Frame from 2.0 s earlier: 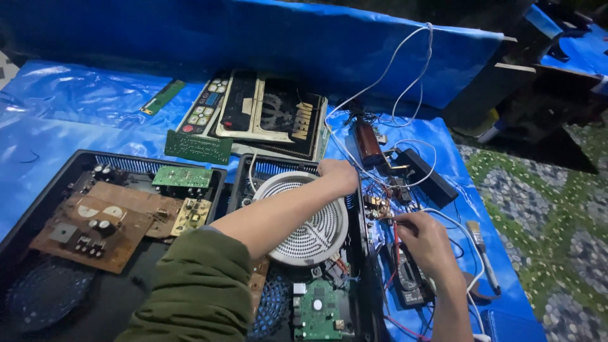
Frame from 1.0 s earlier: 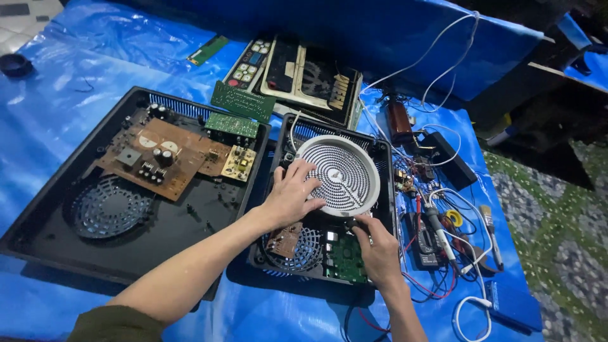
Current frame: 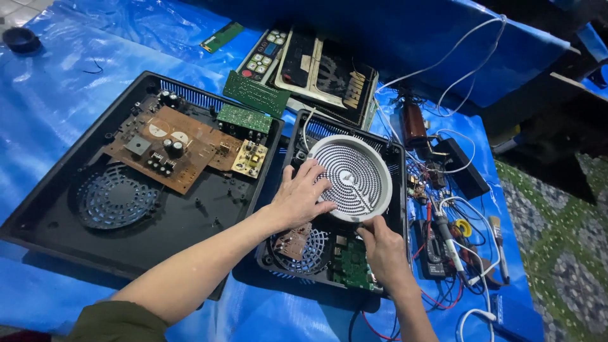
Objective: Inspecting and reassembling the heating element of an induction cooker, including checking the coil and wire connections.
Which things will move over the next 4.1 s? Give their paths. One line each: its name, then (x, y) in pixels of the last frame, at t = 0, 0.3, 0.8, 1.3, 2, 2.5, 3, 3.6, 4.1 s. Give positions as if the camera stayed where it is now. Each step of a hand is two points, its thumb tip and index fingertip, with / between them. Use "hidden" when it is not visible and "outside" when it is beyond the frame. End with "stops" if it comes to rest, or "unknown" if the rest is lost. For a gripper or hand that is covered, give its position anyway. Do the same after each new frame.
left hand: (334, 206)/(327, 187) (331, 225)/(328, 187) (318, 213)/(330, 191) stops

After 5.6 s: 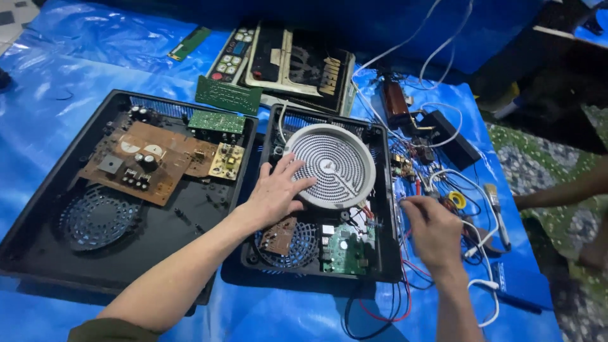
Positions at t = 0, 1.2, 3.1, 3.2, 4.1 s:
left hand: (300, 206)/(312, 181) (204, 152)/(204, 157) (134, 213)/(135, 208) (150, 224)/(148, 218) (251, 123)/(252, 118)
right hand: (401, 205)/(403, 204) (383, 193)/(386, 191) unknown

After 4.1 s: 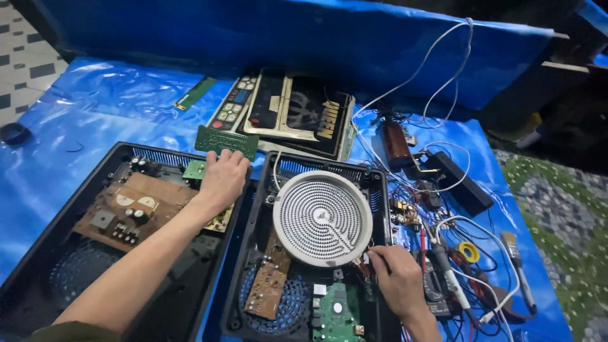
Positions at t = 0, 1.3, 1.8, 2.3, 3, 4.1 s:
left hand: (241, 171)/(242, 166) (271, 169)/(272, 170) (286, 163)/(290, 158) (285, 176)/(293, 170) (268, 154)/(270, 148) (282, 186)/(284, 181)
right hand: (372, 256)/(374, 252) (402, 237)/(404, 234) unknown

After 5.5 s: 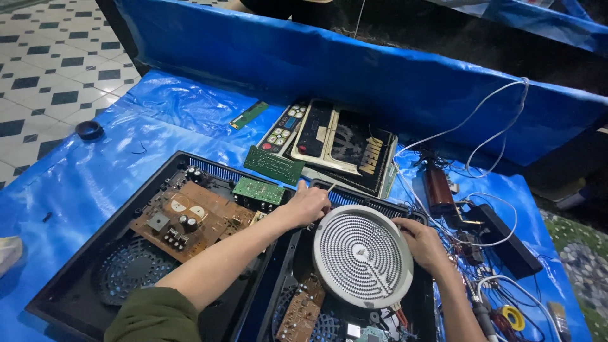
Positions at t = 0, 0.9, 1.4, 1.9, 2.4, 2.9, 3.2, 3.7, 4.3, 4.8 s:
left hand: (319, 210)/(323, 213) (320, 217)/(322, 214) (317, 215)/(319, 215) (313, 220)/(320, 213) (314, 218)/(318, 211) (322, 200)/(326, 187) (316, 202)/(316, 199) (308, 225)/(311, 220) (309, 227)/(311, 223) (314, 230)/(314, 225)
right hand: (401, 237)/(390, 222) (400, 235)/(392, 220) (402, 233)/(393, 221) (401, 232)/(393, 221) (402, 231)/(394, 221) (405, 232)/(399, 223) (415, 248)/(414, 237) (410, 261)/(409, 251) stops

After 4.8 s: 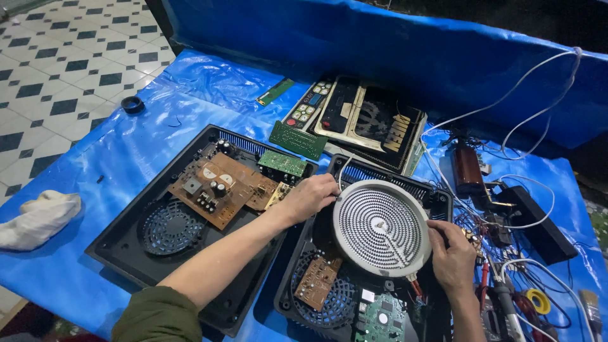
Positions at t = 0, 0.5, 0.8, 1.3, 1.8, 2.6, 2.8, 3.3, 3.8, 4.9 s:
left hand: (335, 198)/(335, 193) (329, 193)/(335, 194) (333, 195)/(333, 196) (332, 195)/(334, 192) (333, 196)/(333, 194) (326, 199)/(327, 193) (327, 201)/(325, 190) (326, 201)/(323, 192) (326, 201)/(322, 194) (327, 205)/(325, 188)
right hand: (431, 233)/(430, 223) (431, 233)/(430, 222) (430, 233)/(429, 223) (424, 234)/(426, 224) (421, 234)/(422, 225) (418, 217)/(421, 198) (350, 196)/(344, 188) (331, 198)/(332, 193) (329, 196)/(338, 196) (333, 195)/(339, 192)

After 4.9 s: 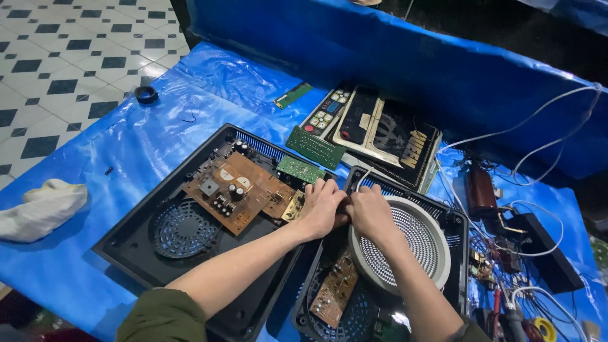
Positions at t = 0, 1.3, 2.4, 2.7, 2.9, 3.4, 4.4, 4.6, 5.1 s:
right hand: (351, 210)/(357, 208) (403, 222)/(412, 200) (441, 277)/(450, 263) (441, 277)/(449, 264) (441, 277)/(449, 264) (440, 277)/(449, 262) (437, 276)/(446, 263) (438, 277)/(447, 263) (444, 275)/(454, 259)

